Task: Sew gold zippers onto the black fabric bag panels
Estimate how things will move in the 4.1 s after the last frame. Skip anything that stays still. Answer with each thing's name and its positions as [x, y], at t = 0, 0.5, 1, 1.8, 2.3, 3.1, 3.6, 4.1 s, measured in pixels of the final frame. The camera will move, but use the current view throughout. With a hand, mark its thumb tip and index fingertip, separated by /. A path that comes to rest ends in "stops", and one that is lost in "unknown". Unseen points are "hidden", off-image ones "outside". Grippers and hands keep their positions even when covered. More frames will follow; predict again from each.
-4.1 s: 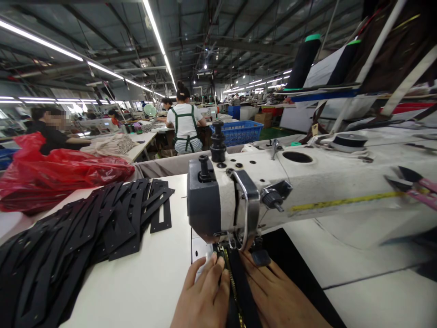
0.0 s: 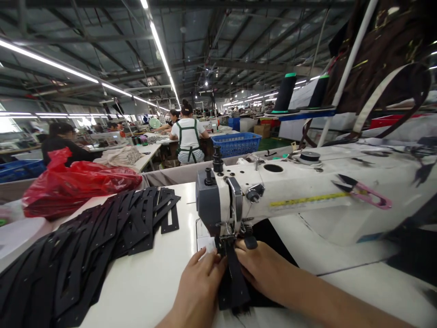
black fabric panel with gold zipper: [256, 264] [256, 270] [257, 266] [263, 265] [258, 248] [256, 241] [255, 236] [257, 236]
left hand: [218, 272]/[231, 261] [225, 274]/[232, 267] [223, 281]/[234, 271] [228, 283]/[233, 278] [223, 271]/[231, 264] [218, 266]/[227, 256] [221, 256]/[227, 257] [222, 253]/[225, 257]
right hand: [240, 260]/[231, 270] [238, 253]/[238, 263] [244, 271]/[234, 270] [244, 316]/[233, 307] [238, 284]/[229, 279] [241, 265]/[231, 260] [238, 249]/[225, 250] [236, 249]/[228, 256]

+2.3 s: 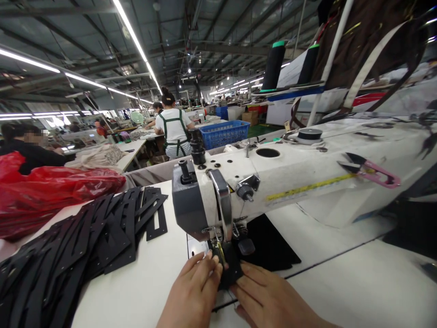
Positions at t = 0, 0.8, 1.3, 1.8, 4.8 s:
black fabric panel with gold zipper: [254, 248] [251, 239] [250, 234] [252, 233] [268, 296]
left hand: [216, 281]/[225, 269] [211, 272]/[221, 259] [214, 261]/[221, 260] [214, 257]/[218, 261] [217, 279]/[225, 271]
right hand: [234, 297]/[225, 289] [237, 273]/[225, 266] [231, 254]/[218, 254] [230, 251]/[222, 259] [256, 229]/[255, 228]

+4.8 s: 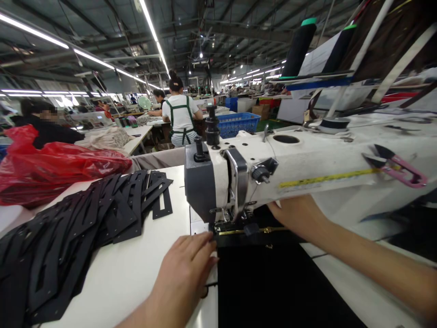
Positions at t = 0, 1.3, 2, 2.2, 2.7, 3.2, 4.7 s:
black fabric panel with gold zipper: [266, 278] [274, 269] [269, 267] [269, 265] [253, 263] [264, 301] [266, 286]
left hand: [219, 258]/[226, 252] [215, 244]/[222, 243] [214, 238]/[218, 242] [213, 236]/[217, 240] [214, 259]/[220, 252] [244, 319]/[256, 306] [225, 298]/[242, 282]
right hand: [260, 217]/[259, 217] [232, 239]/[216, 233] [231, 235]/[216, 235] [231, 235]/[217, 235] [251, 288]/[244, 255] [302, 294]/[266, 279] unknown

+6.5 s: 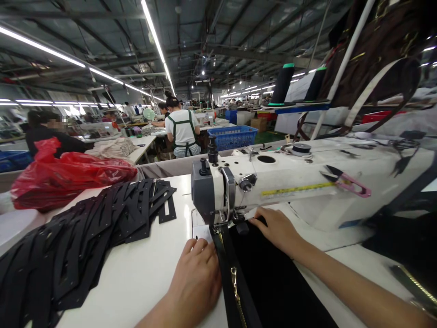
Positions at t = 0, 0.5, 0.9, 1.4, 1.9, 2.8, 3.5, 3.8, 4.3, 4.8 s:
black fabric panel with gold zipper: [263, 281] [256, 278] [260, 280] [256, 282] [255, 274] [262, 280] [258, 275] [258, 271] [250, 257] [245, 247]
left hand: [217, 270]/[221, 274] [210, 268]/[220, 242] [214, 267]/[225, 246] [212, 269]/[225, 246] [211, 267]/[223, 243] [222, 317]/[235, 299] [234, 288]/[232, 264] [233, 287]/[232, 265] [222, 275]/[229, 269] [217, 250]/[225, 249]
right hand: [255, 218]/[258, 222] [235, 256]/[221, 241] [236, 255]/[223, 240] [235, 255]/[222, 241] [235, 250]/[221, 237] outside [239, 290]/[228, 275] [240, 276]/[227, 252] [234, 263]/[224, 240] [227, 241]/[221, 237]

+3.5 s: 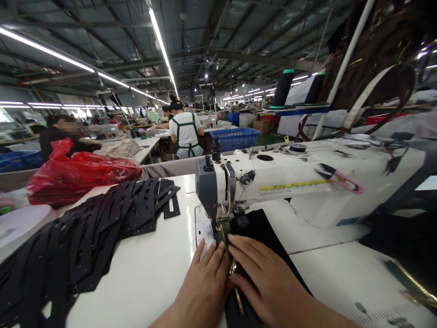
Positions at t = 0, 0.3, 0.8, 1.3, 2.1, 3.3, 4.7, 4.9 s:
black fabric panel with gold zipper: [256, 264] [256, 262] [250, 249] [245, 240] [244, 238] [246, 225] [246, 225] [247, 221]
left hand: [234, 277]/[232, 256] [233, 275]/[232, 256] [223, 264]/[229, 259] [218, 242]/[226, 242] [217, 247]/[226, 244] [216, 245]/[224, 238] [220, 241]/[224, 241] [219, 235]/[222, 240]
right hand: [238, 276]/[228, 263] [240, 266]/[228, 244] [234, 254]/[225, 234] [228, 234]/[222, 231] [229, 225]/[224, 229] [233, 244]/[219, 236] [235, 237]/[222, 235] [234, 232]/[220, 231]

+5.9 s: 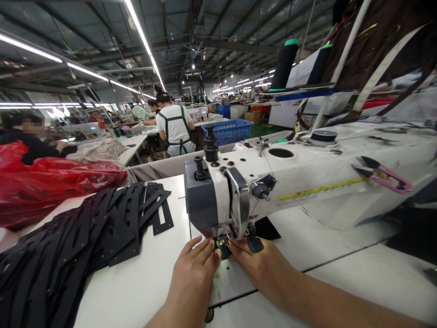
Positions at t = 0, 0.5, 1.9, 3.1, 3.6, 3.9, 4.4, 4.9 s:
black fabric panel with gold zipper: [254, 232] [253, 230] [272, 266] [280, 281] [281, 281] [282, 283] [277, 279] [278, 280]
left hand: [217, 255]/[222, 255] [216, 252]/[221, 253] [228, 280]/[238, 309] [240, 292]/[241, 283] [214, 264]/[224, 259] [217, 263]/[226, 261] [214, 256]/[224, 256] [216, 252]/[223, 255]
right hand: [224, 255]/[219, 251] [228, 245]/[224, 251] [240, 298]/[232, 305] unknown

